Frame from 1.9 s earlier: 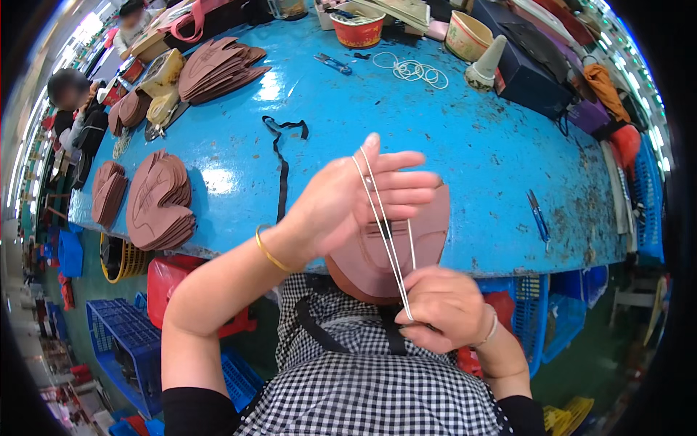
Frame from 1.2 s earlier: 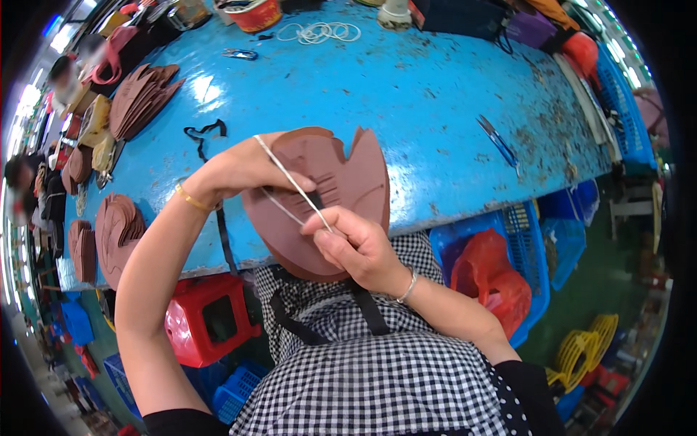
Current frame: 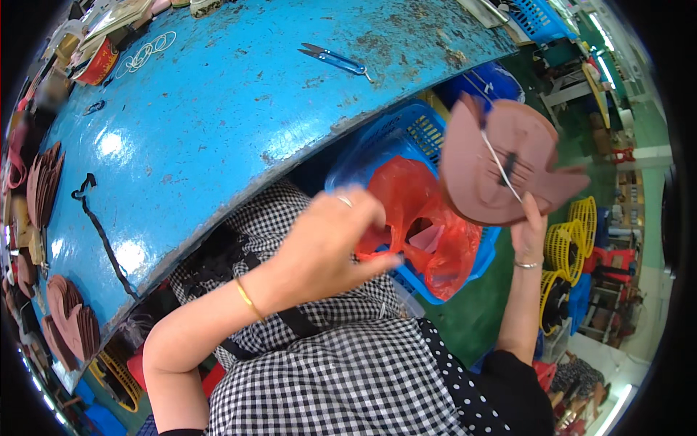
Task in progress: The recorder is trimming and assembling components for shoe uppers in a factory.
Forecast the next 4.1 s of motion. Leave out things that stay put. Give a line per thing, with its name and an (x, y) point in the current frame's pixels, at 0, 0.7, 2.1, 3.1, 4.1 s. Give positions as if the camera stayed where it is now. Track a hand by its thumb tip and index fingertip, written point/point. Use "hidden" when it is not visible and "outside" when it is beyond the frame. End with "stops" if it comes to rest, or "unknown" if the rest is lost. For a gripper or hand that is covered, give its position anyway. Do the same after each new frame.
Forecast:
bundle of brown shoe uppers: (503, 163) (407, 222) hidden hidden hidden
red plastic bag: (423, 223) (426, 232) (323, 249) stops
stack of brown shoe uppers: (72, 318) (72, 318) (72, 318) (77, 317) (94, 321)
left hand: (380, 264)/(372, 225) (390, 213)/(398, 174) (186, 263)/(156, 230) (86, 335)/(83, 341) (97, 352)/(105, 340)
right hand: (520, 198)/(522, 171) (418, 229)/(413, 210) (145, 319)/(131, 311) (58, 304)/(69, 297) (78, 314)/(87, 306)

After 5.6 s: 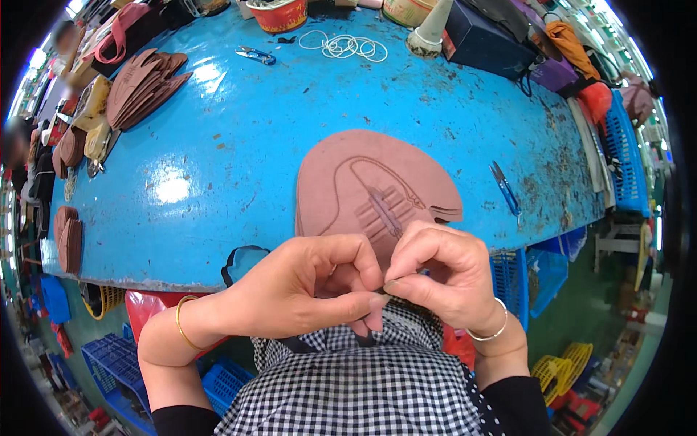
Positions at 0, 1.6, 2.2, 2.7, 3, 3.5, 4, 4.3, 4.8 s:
long black ribbon: (242, 256) (382, 210) (251, 230) (253, 227) (246, 214) (368, 203) (362, 194) (254, 238) (251, 239)
blue thread snips: (505, 189) (422, 236) (422, 187) (423, 211) (362, 254) (536, 163) (409, 226) (410, 210) (396, 186)
brown shoe upper: (376, 198) (376, 198) (376, 198) (376, 198) (361, 205) (497, 181) (460, 158) stops
left hand: (380, 293)/(379, 295) (372, 214)/(370, 207) (358, 192)/(359, 184) (348, 170)/(344, 167) (323, 131)/(321, 118) (377, 222)/(373, 212) (366, 201)/(349, 185) (356, 193)/(348, 182) (356, 189)/(361, 174)
right hand: (385, 292)/(387, 277) (434, 226)/(432, 214) (420, 203)/(423, 178) (408, 211)/(405, 187) (394, 236)/(378, 217) (535, 176)/(531, 165) (429, 225)/(426, 214) (420, 211)/(415, 199) (396, 200)/(400, 172)

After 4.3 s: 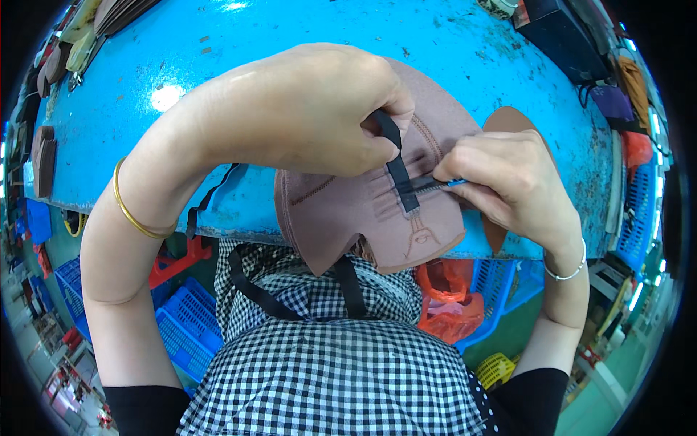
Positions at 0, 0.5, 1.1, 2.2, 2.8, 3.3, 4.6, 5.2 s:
long black ribbon: (216, 187) (212, 189) (197, 159) (227, 183) (225, 184) (192, 153) (236, 192) (239, 188)
blue thread snips: (436, 184) (428, 149) (494, 122) (440, 195) (429, 149) (420, 165) (419, 170) (425, 145)
brown shoe upper: (378, 180) (378, 180) (413, 138) (518, 139) (518, 139) (518, 139) hidden hidden
brown shoe upper: hidden hidden hidden (376, 177) (376, 177) (382, 161) (523, 168) (523, 168)
left hand: (377, 144)/(369, 126) (379, 140)/(390, 121) (371, 60)/(355, 56) (379, 150)/(366, 130) (385, 134)/(383, 120) (366, 41)/(361, 46) (374, 147)/(361, 128) (374, 144)/(376, 128)
right hand: (450, 192)/(451, 176) (428, 170)/(442, 135) (472, 166)/(471, 126) (450, 198)/(456, 185) (434, 159)/(444, 141) (442, 179)/(439, 146) (439, 183)/(444, 162) (426, 163)/(440, 134)

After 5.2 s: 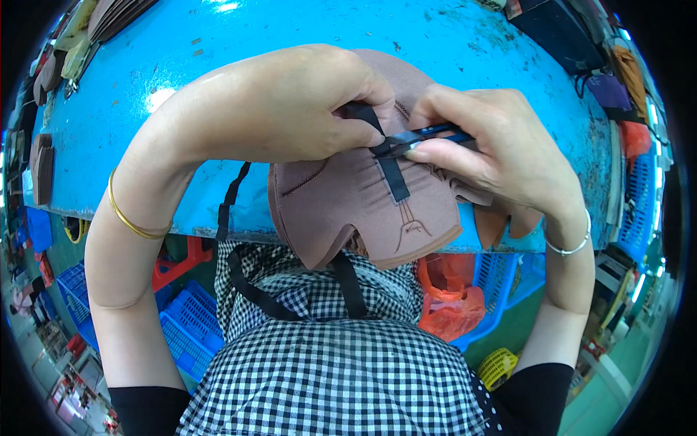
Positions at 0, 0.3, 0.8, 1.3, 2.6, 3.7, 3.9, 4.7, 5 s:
long black ribbon: (234, 187) (245, 170) (206, 150) (199, 169) (254, 201) (218, 159) (247, 185) (251, 192) (252, 192)
blue thread snips: (423, 138) (449, 158) (435, 169) (452, 202) (429, 178) hidden hidden (416, 193) (426, 162)
brown shoe upper: (370, 171) (370, 171) (374, 162) (372, 162) (522, 137) (522, 137) (522, 137) hidden hidden
brown shoe upper: hidden hidden hidden hidden (373, 175) (426, 90) (555, 145) (516, 140) (516, 140)
left hand: (370, 139)/(372, 122) (367, 85)/(364, 82) (319, 10)/(316, 16) (286, 32)/(292, 39) (381, 149)/(367, 132) (331, 42)/(341, 32) (397, 120)/(393, 111) (372, 147)/(352, 123) (371, 143)/(353, 125)
right hand: (424, 157)/(437, 127) (425, 186)/(440, 143) (395, 182)/(401, 155) (427, 201)/(424, 159) (447, 185)/(450, 175) (492, 165)/(485, 136) (573, 182)/(561, 156) (447, 200)/(450, 187) (445, 171)/(446, 155)

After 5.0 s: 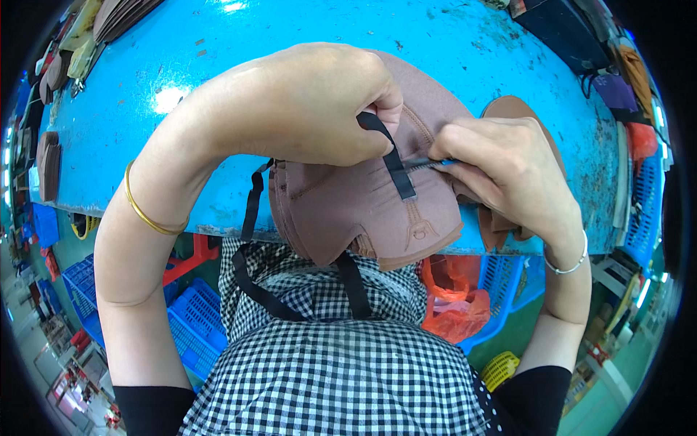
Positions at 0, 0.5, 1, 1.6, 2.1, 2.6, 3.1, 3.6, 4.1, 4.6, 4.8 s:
long black ribbon: (256, 191) (256, 191) (227, 160) (267, 218) (269, 212) (269, 212) (259, 173) (254, 167) (263, 193) stops
blue thread snips: (430, 162) (429, 144) (368, 205) (594, 201) (433, 216) (451, 165) (395, 214) (513, 191) (579, 176) (434, 183) (408, 151)
brown shoe upper: (370, 171) (370, 171) (381, 159) (522, 172) (522, 172) (522, 172) (522, 172) hidden hidden hidden hidden
brown shoe upper: hidden hidden hidden (379, 184) (379, 184) (379, 184) (380, 162) (561, 156) (518, 125) stops
left hand: (375, 143)/(357, 124) (375, 135)/(372, 118) (338, 24)/(343, 20) (399, 190)/(396, 185) (380, 161)/(367, 144) (373, 152)/(361, 145) (359, 70)/(351, 70) (400, 86)/(384, 78) (387, 169)/(379, 151) (366, 139)/(352, 124) (361, 137)/(353, 122)
right hand: (450, 172)/(450, 155) (423, 160)/(437, 130) (401, 197)/(403, 169) (583, 201)/(581, 191) (456, 218)/(457, 206) (446, 177)/(459, 157) (426, 217)/(415, 182) (578, 195)/(568, 152) (565, 183)/(566, 166) (448, 186)/(449, 171) (433, 163)/(434, 143)

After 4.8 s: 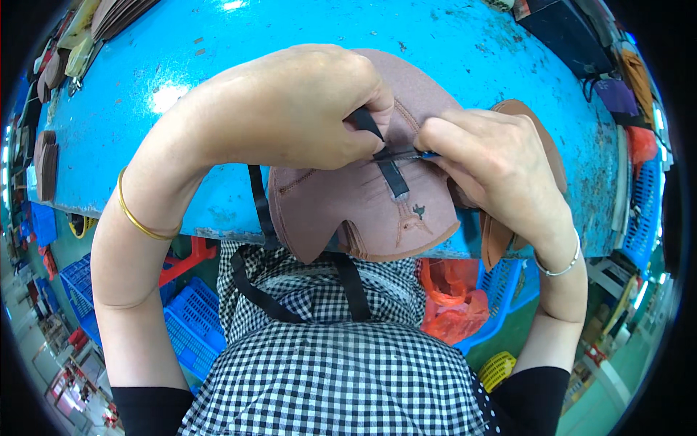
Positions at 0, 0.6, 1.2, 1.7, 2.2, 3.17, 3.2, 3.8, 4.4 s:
long black ribbon: (258, 194) (262, 165) (423, 155) (328, 195) (329, 196) (173, 114) (166, 114) (350, 129) (382, 167)
blue thread snips: (412, 155) (409, 177) hidden hidden (518, 121) (632, 141) (632, 140) (655, 184) (531, 167)
brown shoe upper: (521, 125) (521, 125) (521, 125) (507, 170) (509, 161) (523, 177) (523, 177) (523, 177) hidden
brown shoe upper: (367, 167) (367, 167) (551, 113) (575, 158) (578, 171) (574, 151) (572, 155) (606, 231) (514, 188)
left hand: (364, 139)/(356, 124) (358, 57)/(351, 57) (424, 169)/(420, 143) (459, 238)/(464, 231) (459, 240)/(463, 232) unknown
right hand: (437, 167)/(438, 147) (423, 182)/(424, 154) (595, 144)/(577, 127) (586, 186)/(584, 171) (533, 138)/(531, 122) (614, 128)/(602, 125) (615, 127)/(600, 124) (638, 173)/(625, 160) (522, 169)/(522, 148)

